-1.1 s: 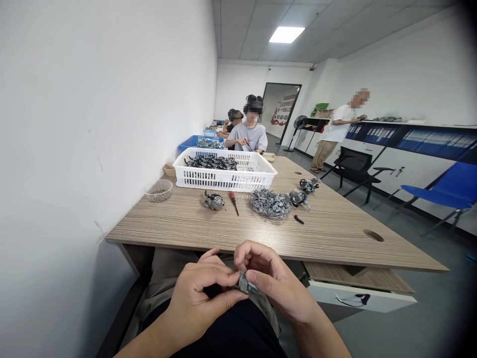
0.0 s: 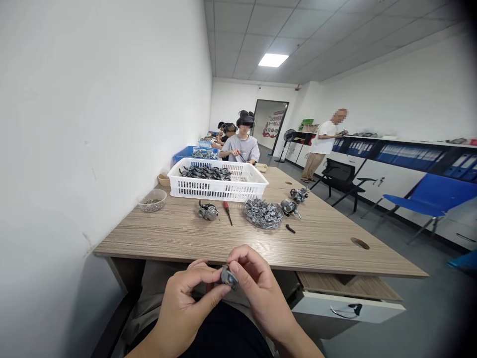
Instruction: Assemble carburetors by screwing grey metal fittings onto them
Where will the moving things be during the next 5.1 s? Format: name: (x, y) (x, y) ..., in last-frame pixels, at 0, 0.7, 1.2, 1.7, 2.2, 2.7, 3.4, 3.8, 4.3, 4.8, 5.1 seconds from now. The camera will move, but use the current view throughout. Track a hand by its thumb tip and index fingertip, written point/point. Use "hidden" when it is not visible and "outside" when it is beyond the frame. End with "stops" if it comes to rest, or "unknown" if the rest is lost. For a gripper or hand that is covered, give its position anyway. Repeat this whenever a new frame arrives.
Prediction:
grey metal fitting: (229, 277) (214, 249) (226, 237) (226, 223) (216, 220) (213, 220) (214, 216) (209, 218) (210, 199) (216, 201) (214, 201)
short black rubber hose: (291, 229) (291, 229) (336, 195) (353, 157) (314, 207) (296, 211) (306, 208) (312, 215) (308, 212) (293, 204) (293, 204)
metal carburetor with black lever: (288, 208) (288, 208) (288, 208) (288, 208) (288, 208) (288, 208) (295, 208) (300, 212) (297, 209) (285, 200) (285, 200)
left hand: (226, 287)/(226, 284) (212, 252)/(211, 246) (227, 241)/(224, 239) (227, 221)/(220, 221) (215, 222)/(212, 214) (213, 222)/(209, 215) (215, 216)/(210, 211) (209, 219)/(205, 213) (209, 203)/(208, 196) (214, 204)/(216, 200) (212, 204)/(216, 196)
right hand: (231, 265)/(228, 268) (288, 227)/(294, 224) (335, 197)/(338, 198) (362, 158)/(362, 162) (321, 210)/(325, 212) (299, 216)/(306, 218) (308, 211)/(314, 212) (310, 215)/(315, 216) (310, 211)/(310, 211) (217, 205)/(217, 197) (214, 205)/(214, 199)

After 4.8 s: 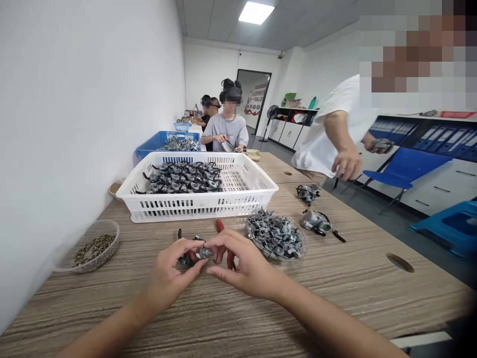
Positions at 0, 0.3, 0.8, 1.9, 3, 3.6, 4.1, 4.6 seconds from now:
grey metal fitting: (205, 254) (202, 254) (205, 254) (202, 245) (201, 240) (203, 243) (203, 244) (201, 250)
metal carburetor with black lever: (191, 252) (191, 252) (191, 252) (195, 255) (199, 256) stops
left hand: (202, 258)/(204, 246) (197, 258)/(204, 244) (197, 264)/(207, 246) (200, 272)/(196, 240) (200, 269)/(192, 247) stops
right hand: (209, 272)/(206, 249) (201, 262)/(200, 249) (204, 259)/(201, 251) (203, 248)/(199, 245) (199, 246)/(196, 243) (202, 247)/(200, 243) (201, 248)/(200, 243) (201, 251)/(198, 249)

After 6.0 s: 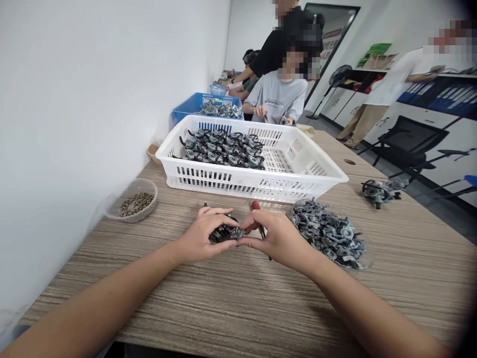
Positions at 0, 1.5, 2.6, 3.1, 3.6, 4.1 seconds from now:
red-handled screwdriver: (259, 222) (272, 188) (268, 203) (268, 201) (268, 208) (261, 210)
left hand: (234, 243)/(236, 227) (236, 237)/(232, 235) stops
right hand: (238, 243)/(243, 229) (268, 182)/(279, 164) (259, 201)/(262, 184) (260, 201)/(255, 183) (266, 211)/(269, 189) (261, 209)/(267, 192)

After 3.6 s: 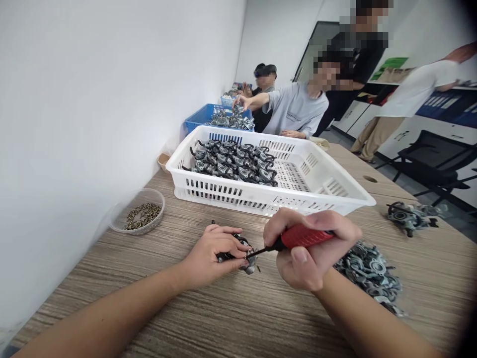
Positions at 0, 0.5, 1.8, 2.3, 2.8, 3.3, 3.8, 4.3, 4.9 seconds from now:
red-handled screwdriver: (291, 240) (289, 247) (289, 233) (292, 242) (295, 240) (290, 240) (291, 234) (291, 247) (292, 250)
right hand: (291, 247)/(294, 220) (285, 244)/(296, 229) (285, 247)/(282, 229) (290, 251)/(288, 240) (294, 246)/(294, 240) (291, 246)/(295, 239) (294, 235)/(290, 230) (305, 243)/(290, 250) (286, 242)/(287, 240)

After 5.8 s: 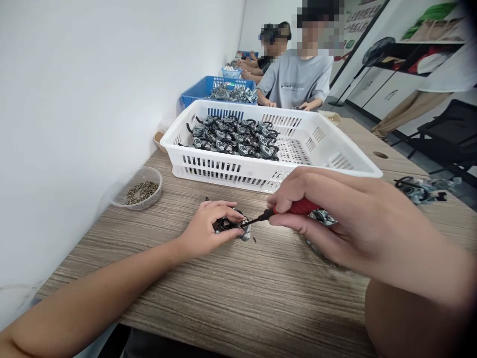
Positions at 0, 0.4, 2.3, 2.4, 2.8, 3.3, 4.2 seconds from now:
right hand: (279, 213)/(288, 216) (282, 208)/(283, 213) (297, 209)/(288, 212) (296, 209)/(287, 215) (275, 208)/(278, 206) (280, 203)/(288, 206) (289, 207)/(280, 201)

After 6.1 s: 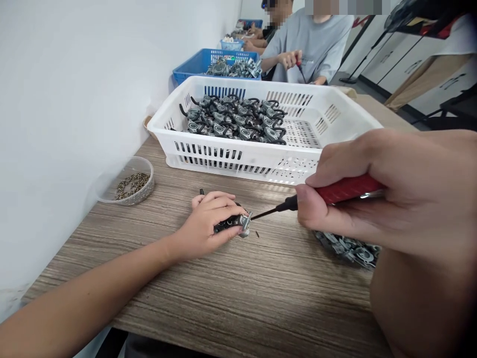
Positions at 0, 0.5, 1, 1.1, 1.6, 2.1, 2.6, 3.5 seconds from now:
red-handled screwdriver: (308, 199) (306, 196) (304, 192) (298, 185) (308, 182) (309, 182) (304, 196) (311, 195)
left hand: (240, 226)/(245, 218) (240, 226)/(245, 217) (239, 226)/(246, 218) (239, 226)/(246, 217) (239, 225)/(246, 218) (239, 225)/(246, 219) (239, 225)/(246, 217) (209, 194)/(215, 195)

